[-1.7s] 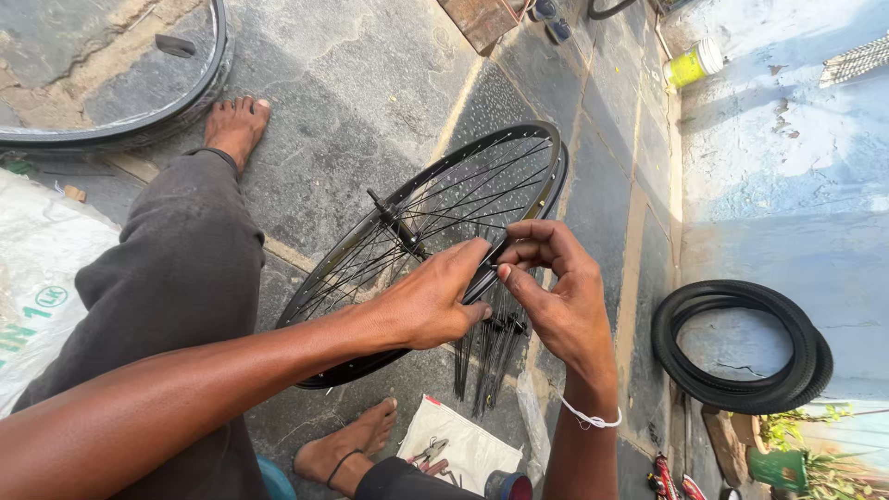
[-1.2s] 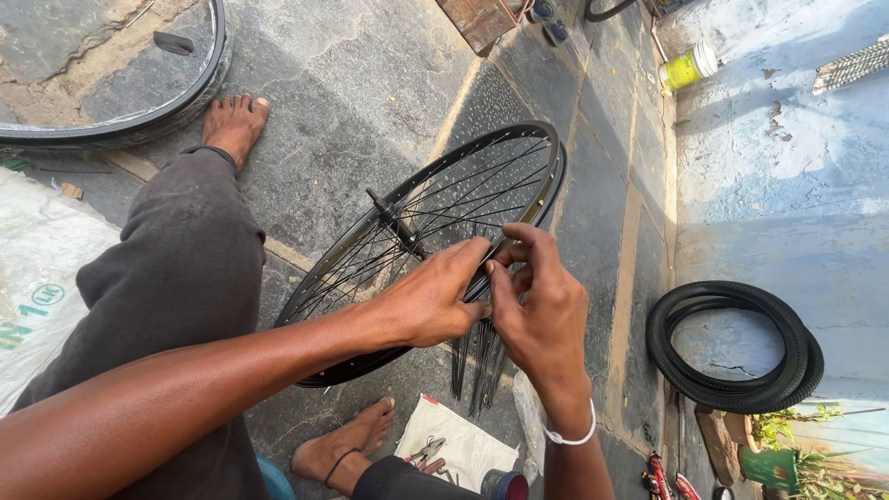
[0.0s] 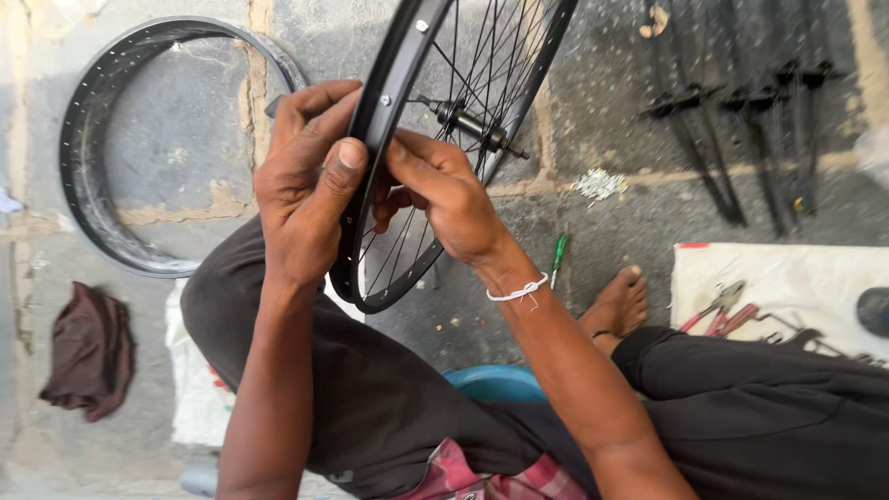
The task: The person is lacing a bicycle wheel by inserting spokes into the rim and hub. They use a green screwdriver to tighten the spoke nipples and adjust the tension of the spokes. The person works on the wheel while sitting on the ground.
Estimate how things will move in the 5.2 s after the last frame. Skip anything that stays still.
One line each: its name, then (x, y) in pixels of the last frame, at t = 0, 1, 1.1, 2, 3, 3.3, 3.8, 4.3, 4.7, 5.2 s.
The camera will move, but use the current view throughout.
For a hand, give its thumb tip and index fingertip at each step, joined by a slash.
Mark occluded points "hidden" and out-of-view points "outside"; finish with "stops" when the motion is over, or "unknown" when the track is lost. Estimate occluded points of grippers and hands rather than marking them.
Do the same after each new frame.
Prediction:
black spoked bicycle wheel: (458, 125) (470, 119) (470, 121) (424, 107) (424, 149) (431, 139) (381, 113) (381, 139) (376, 148) (381, 136)
silver spoke nipple: hidden hidden hidden hidden hidden hidden hidden (452, 142) (435, 164) hidden
left hand: (358, 150)/(365, 104) (358, 150)/(361, 101) (354, 149)/(360, 102) (436, 142)/(394, 89) (477, 173)/(425, 108) (481, 190)/(431, 131) (465, 201)/(437, 166) (488, 206)/(439, 181) (485, 211)/(444, 170) (444, 163)/(449, 192)
right hand: (386, 191)/(372, 138) (384, 160)/(369, 174) (385, 163)/(368, 171) (446, 89)/(452, 81) (589, 116)/(591, 103) (597, 219)/(606, 210) (579, 191)/(577, 193) (452, 137)/(469, 97) (447, 163)/(432, 91) (496, 94)/(506, 84)

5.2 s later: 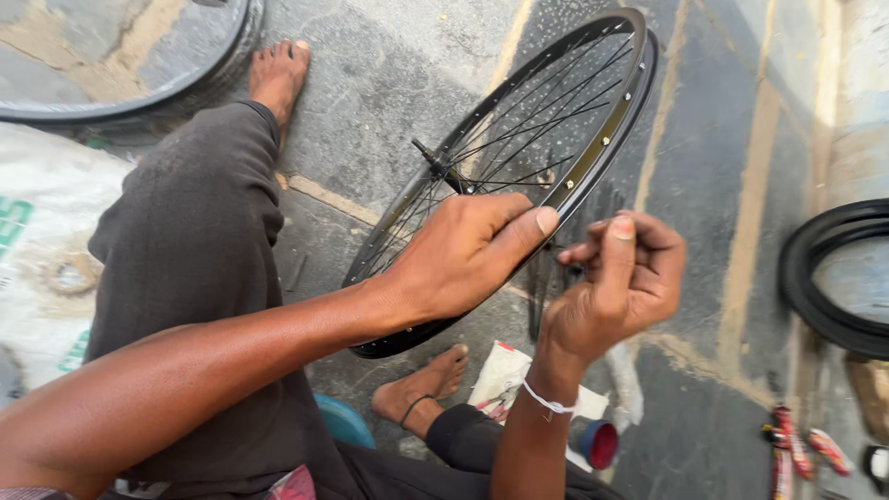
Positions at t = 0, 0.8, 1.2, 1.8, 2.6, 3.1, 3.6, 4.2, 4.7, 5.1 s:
black spoked bicycle wheel: (486, 174) (542, 214) (551, 215) (556, 216) (551, 215) (568, 219) (532, 212) (479, 200) (463, 189) (461, 185)
green screwdriver: (431, 314) (431, 314) (431, 314) (431, 314) (431, 314) (431, 314) (457, 300) (646, 294) (611, 301) (610, 297)
left hand: (534, 229)/(508, 247) (484, 197)/(484, 163) (484, 194)/(488, 162) (497, 196)/(494, 162) (496, 193)/(499, 155) (511, 198)/(511, 161) (561, 270)/(534, 236) (593, 282)/(548, 255) (601, 265)/(566, 237) (600, 267)/(567, 244)
right hand: (624, 222)/(626, 218) (454, 197)/(438, 161) (467, 225)/(483, 197) (468, 222)/(489, 196) (488, 187)/(454, 185) (488, 203)/(480, 189) (444, 298)/(457, 300) (666, 274)/(790, 270) (636, 302)/(750, 284) (636, 302)/(740, 280)

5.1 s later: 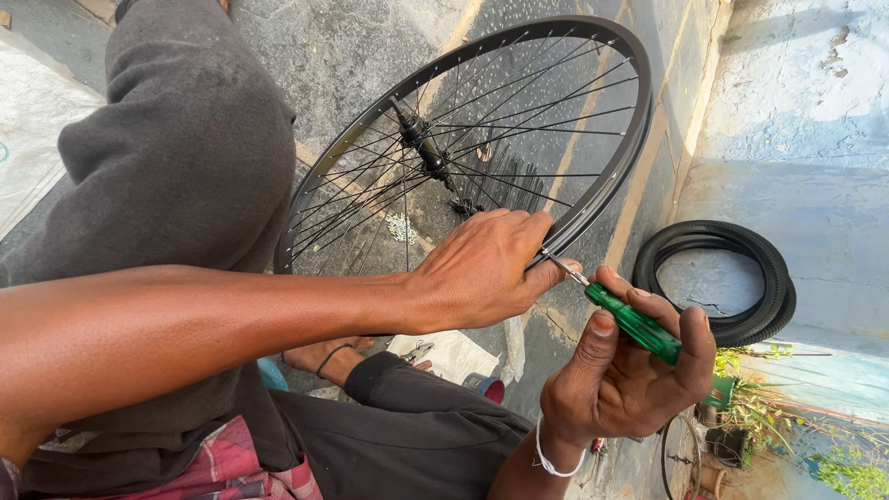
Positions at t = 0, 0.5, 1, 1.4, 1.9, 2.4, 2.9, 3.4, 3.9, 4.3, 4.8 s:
black spoked bicycle wheel: (451, 160) (453, 160) (449, 156) (450, 155) (449, 159) (454, 161) (462, 158) (554, 181) (540, 176) (554, 170) (505, 140)
green screwdriver: (621, 312) (621, 312) (614, 309) (608, 311) (600, 315) (609, 314) (625, 322) (440, 257) (324, 284) stops
left hand: (570, 272)/(536, 243) (572, 273)/(539, 243) (570, 269)/(529, 251) (571, 266)/(532, 242) (561, 273)/(530, 250) (568, 279)/(530, 255) (575, 275)/(537, 251) (535, 227)/(586, 163) (503, 231)/(505, 184) (511, 232)/(509, 181) (507, 263)/(515, 198)
right hand: (613, 313)/(705, 313) (614, 312)/(704, 310) (603, 305)/(706, 301) (599, 298)/(713, 292) (586, 310)/(695, 299) (599, 305)/(702, 287) (607, 302)/(699, 299) (450, 247)/(450, 246) (409, 168)/(422, 166) (449, 178)/(433, 182) (470, 159)/(463, 167)

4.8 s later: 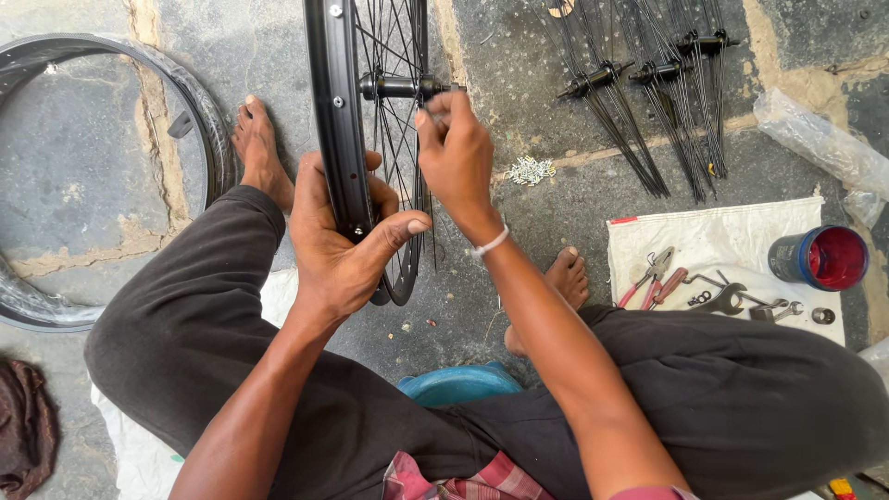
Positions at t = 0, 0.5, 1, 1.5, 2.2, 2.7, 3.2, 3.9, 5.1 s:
black spoked bicycle wheel: (372, 97) (369, 99) (371, 111) (349, 132) (357, 103) (332, 110) (305, 131) (348, 270) (361, 110)
left hand: (425, 219)/(369, 163) (413, 205)/(366, 160) (413, 209)/(379, 138) (396, 200)/(346, 187) (412, 193)/(373, 171) (421, 167)/(375, 147) (389, 179)/(357, 137) (383, 158)/(372, 121) (257, 140)/(272, 104)
right hand: (421, 114)/(431, 122) (414, 148)/(416, 159) (412, 125)/(402, 136) (538, 182)/(544, 176) (531, 206)/(538, 206) (495, 36)/(481, 37) (323, 174)/(277, 141) (310, 158)/(307, 138) (301, 132)/(280, 158)

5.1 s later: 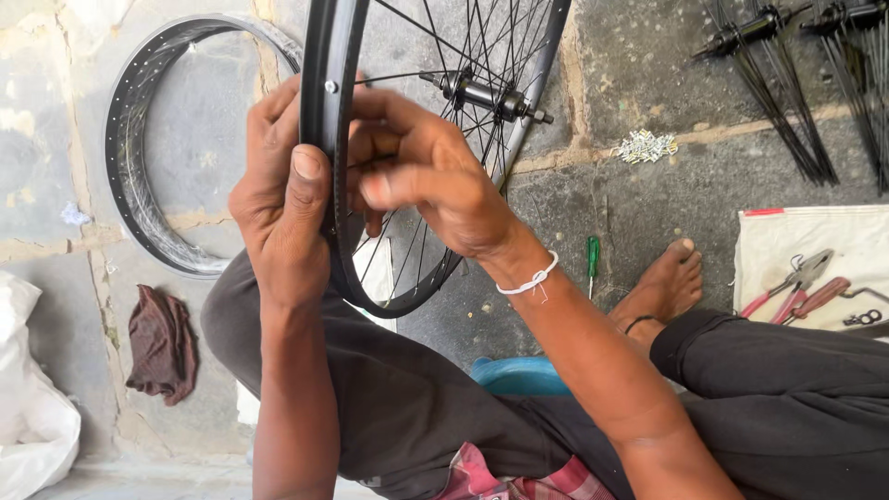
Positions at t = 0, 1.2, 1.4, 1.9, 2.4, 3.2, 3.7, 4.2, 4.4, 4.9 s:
black spoked bicycle wheel: (442, 104) (429, 71) (431, 69) (368, 132) (389, 109) (326, 110) (346, 159) (348, 152) stops
silver spoke nipple: hidden hidden hidden hidden hidden hidden hidden (410, 192) (402, 188) (373, 202)
left hand: (311, 155)/(335, 103) (364, 124)/(311, 42) (425, 151)/(362, 93) (449, 180)/(384, 118) (450, 209)/(396, 141) (415, 207)/(369, 159) (455, 221)/(403, 182) (458, 222)/(412, 189) (457, 220)/(412, 188) (452, 211)/(412, 188)
right hand: (368, 136)/(345, 165) (465, 97)/(456, 64) (463, 152)/(452, 127) (586, 65)/(593, 33) (613, 181)/(621, 167) (611, 110)/(609, 111) (405, 152)/(413, 129) (419, 193)/(391, 113) (414, 189)/(383, 115) (387, 200)/(361, 183)

